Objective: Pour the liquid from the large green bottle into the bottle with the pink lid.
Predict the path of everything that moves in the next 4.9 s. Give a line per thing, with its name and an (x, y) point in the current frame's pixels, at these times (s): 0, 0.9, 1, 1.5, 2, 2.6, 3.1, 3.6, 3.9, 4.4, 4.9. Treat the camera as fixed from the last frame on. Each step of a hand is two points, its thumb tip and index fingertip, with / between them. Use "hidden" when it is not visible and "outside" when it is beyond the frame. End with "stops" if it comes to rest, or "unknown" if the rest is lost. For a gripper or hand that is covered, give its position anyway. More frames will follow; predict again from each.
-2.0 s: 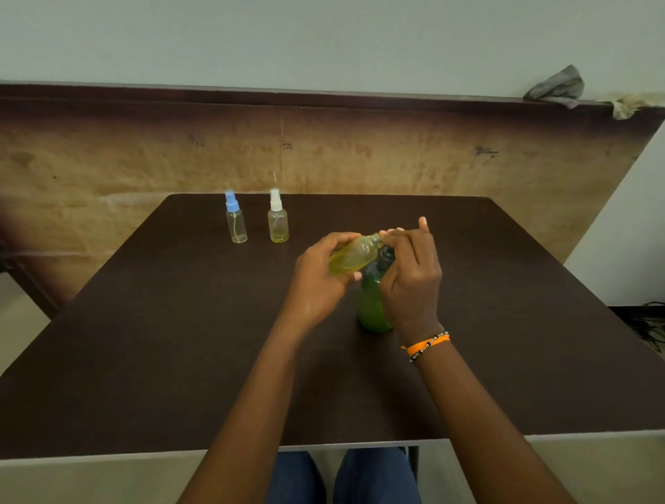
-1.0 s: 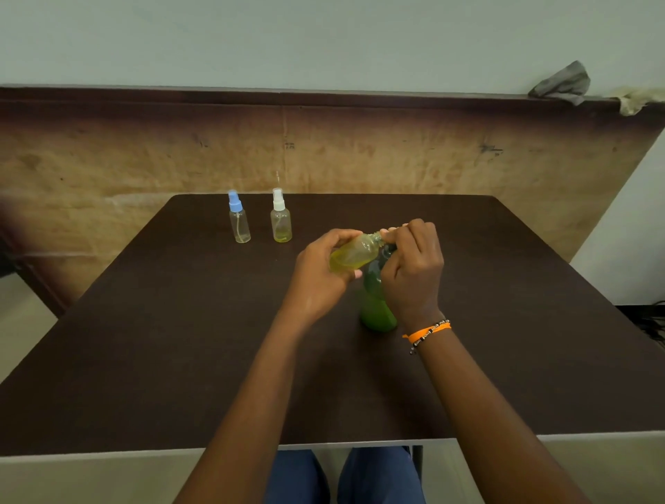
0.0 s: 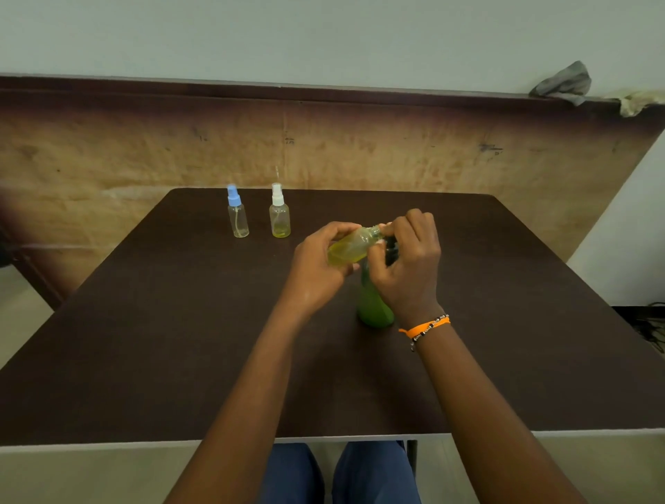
left hand: (360, 267)/(361, 230) (362, 268)/(364, 229) (364, 267)/(366, 228) (361, 267)/(353, 233) (350, 273)/(350, 234) stops
right hand: (384, 237)/(385, 239) (391, 234)/(388, 237) (393, 236)/(389, 235) (392, 237)/(388, 237) (397, 240)/(389, 237) (403, 238)/(390, 243) (402, 236)/(389, 242) (404, 239)/(386, 239) (404, 230)/(389, 236) stops

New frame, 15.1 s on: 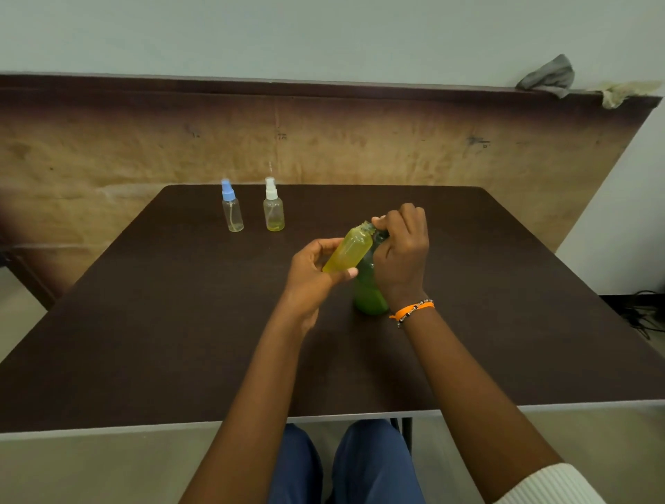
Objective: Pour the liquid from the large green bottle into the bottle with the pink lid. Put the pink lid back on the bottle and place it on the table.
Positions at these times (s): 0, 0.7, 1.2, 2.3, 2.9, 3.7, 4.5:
slim clear bottle with yellow liquid: (348, 250) (350, 247) (352, 246) (339, 284) (340, 285) (327, 233) (326, 232)
pink spray lid: (396, 306) (396, 306) (396, 306) (396, 306) (445, 281) (399, 125) (334, 175)
left hand: (358, 271)/(349, 242) (358, 267)/(349, 240) (360, 266)/(351, 238) (346, 301)/(339, 273) (348, 302)/(342, 274) (337, 252)/(328, 219) (331, 245)/(330, 211)
right hand: (391, 217)/(381, 233) (395, 215)/(380, 224) (395, 212)/(383, 225) (428, 293)/(418, 276) (437, 276)/(448, 263) (383, 141)/(387, 144) (338, 199)/(322, 184)

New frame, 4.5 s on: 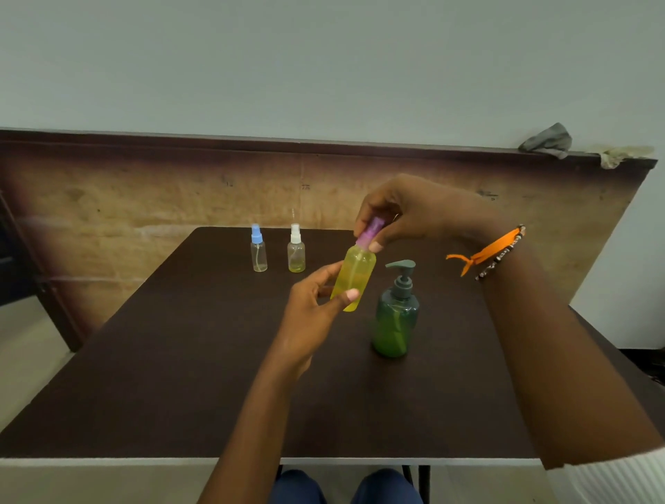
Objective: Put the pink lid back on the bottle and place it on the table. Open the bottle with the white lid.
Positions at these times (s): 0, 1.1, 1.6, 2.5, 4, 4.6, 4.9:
slim clear bottle with yellow liquid: (353, 277) (352, 268) (340, 273) (333, 278) (352, 253) stops
pink spray lid: (370, 233) (368, 217) (350, 217) (343, 231) (353, 235) stops
left hand: (357, 289)/(358, 259) (360, 275)/(356, 247) (357, 251)/(371, 265) (359, 291)/(354, 286) (291, 272)/(284, 257) (278, 270)/(277, 256) (285, 260)/(284, 248)
right hand: (366, 250)/(353, 237) (348, 236)/(371, 236) (349, 225)/(331, 233) (334, 238)/(327, 249) (341, 257)/(357, 251) (283, 264)/(294, 251) (280, 269)/(288, 252)

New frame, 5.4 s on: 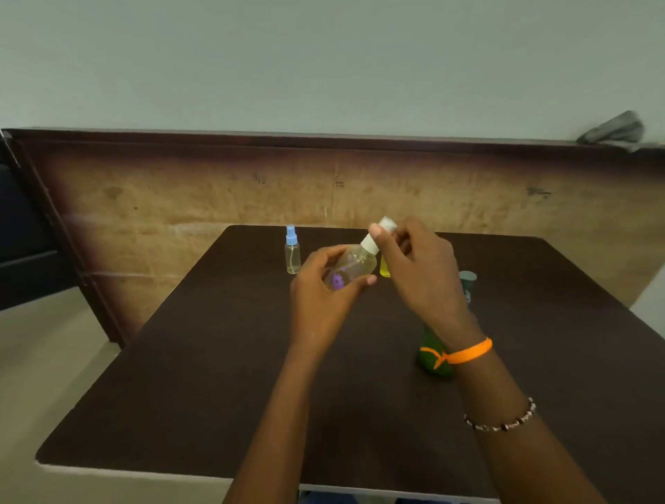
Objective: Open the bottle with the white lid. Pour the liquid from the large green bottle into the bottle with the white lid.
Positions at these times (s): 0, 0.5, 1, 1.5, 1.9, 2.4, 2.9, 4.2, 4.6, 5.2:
clear bottle with purple flower print: (350, 269) (396, 276) (400, 267) (424, 307) (423, 280) (419, 301) (417, 308) (421, 310) (422, 301) (424, 300)
white spray lid: (378, 235) (424, 226) (445, 229) (464, 254) (465, 231) (508, 220) (518, 316) hidden hidden hidden
left hand: (375, 277)/(354, 246) (412, 272)/(409, 245) (422, 278)/(404, 244) (422, 276)/(441, 292) (434, 279)/(429, 255) (414, 285)/(438, 285) (428, 310)/(420, 286) (434, 318)/(419, 290) (435, 314)/(419, 285) (438, 315)/(426, 280)
right hand: (372, 225)/(389, 254) (396, 213)/(407, 250) (402, 228)/(434, 244) (442, 271)/(432, 257) (433, 231)/(444, 243) (485, 236)/(473, 214) (505, 308)/(515, 313) (479, 299)/(457, 271) (476, 288)/(457, 274) (486, 275)/(457, 281)

